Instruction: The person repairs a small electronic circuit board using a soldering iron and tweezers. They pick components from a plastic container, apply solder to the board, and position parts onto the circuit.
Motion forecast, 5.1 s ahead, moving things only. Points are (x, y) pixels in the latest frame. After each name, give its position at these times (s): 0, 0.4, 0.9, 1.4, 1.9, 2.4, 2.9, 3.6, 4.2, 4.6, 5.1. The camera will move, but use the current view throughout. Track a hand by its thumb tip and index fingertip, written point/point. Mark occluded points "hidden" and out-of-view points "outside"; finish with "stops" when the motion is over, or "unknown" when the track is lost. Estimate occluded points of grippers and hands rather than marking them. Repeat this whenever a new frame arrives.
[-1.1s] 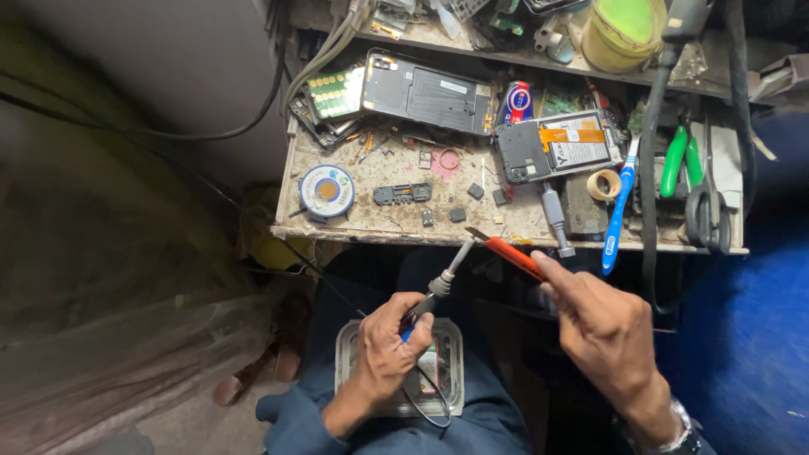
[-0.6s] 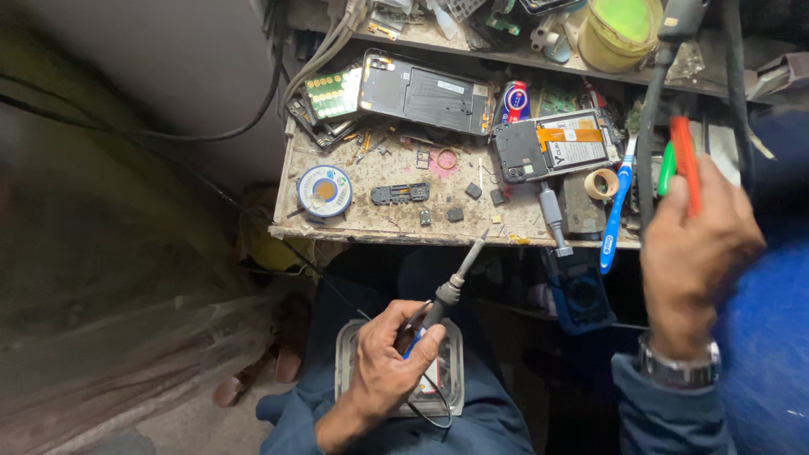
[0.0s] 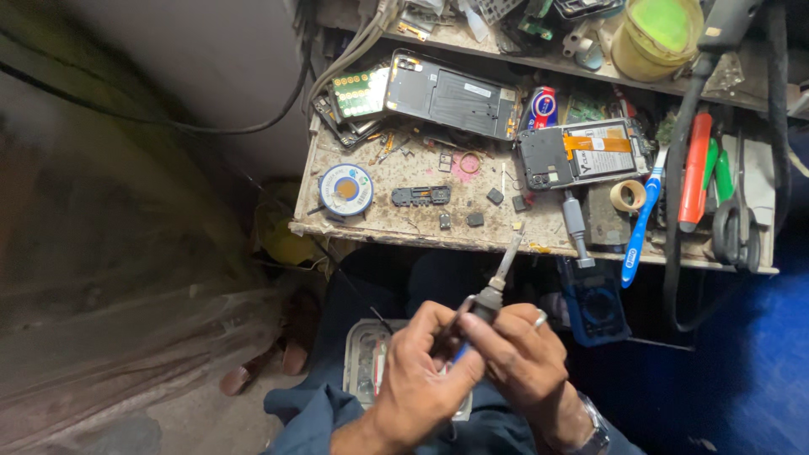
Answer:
blue-handled soldering iron: (471, 329) (567, 311) (572, 304) (571, 300) (570, 299) (570, 297) (560, 296) stops
metal tweezers: hidden (367, 262) (375, 218) (386, 225) stops
left hand: (483, 353)/(464, 332) (369, 252)/(394, 256) (396, 224)/(392, 206) (409, 231)/(399, 211) (408, 235)/(400, 216) stops
right hand: (462, 339)/(473, 318) (546, 298)/(558, 263) (544, 279)/(546, 272) (540, 271)/(541, 276) (540, 270)/(540, 277) (541, 270)/(542, 277) (530, 267)/(529, 274) stops

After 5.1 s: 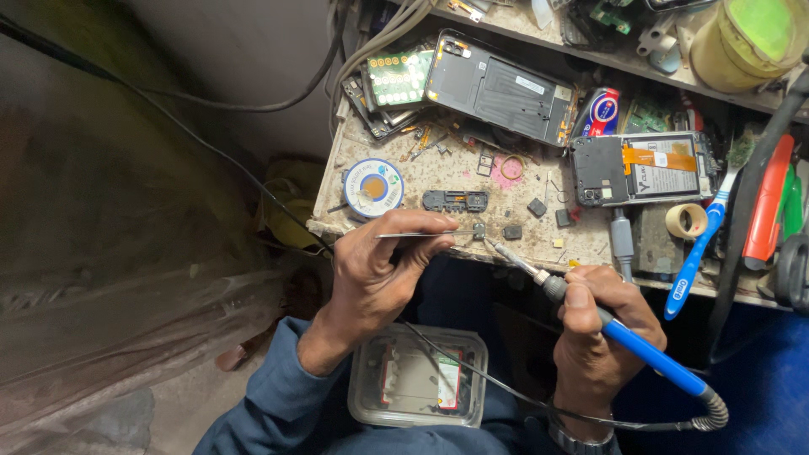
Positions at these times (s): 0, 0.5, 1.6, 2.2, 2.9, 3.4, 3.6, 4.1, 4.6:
blue-handled soldering iron: (603, 324) (602, 324) (647, 349) (642, 346) (581, 347) (570, 350) (561, 352) stops
right hand: (573, 287)/(571, 293) (572, 287)/(571, 294) (624, 309)/(619, 313) (618, 304)/(613, 307) (554, 306)/(552, 306) (546, 314)/(547, 308) (536, 317)/(544, 309) stops

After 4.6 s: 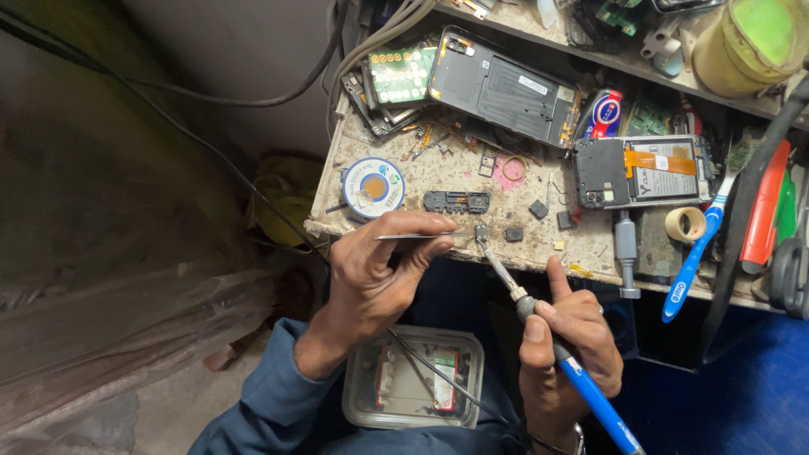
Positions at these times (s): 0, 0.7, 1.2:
blue-handled soldering iron: (560, 353) (568, 354) (591, 299)
metal tweezers: (423, 235) (423, 235) (359, 220)
left hand: (449, 243)/(440, 223) (450, 244)/(440, 221) (399, 227)/(384, 203)
right hand: (535, 316)/(544, 312) (545, 320)/(549, 314) (547, 270)/(567, 246)

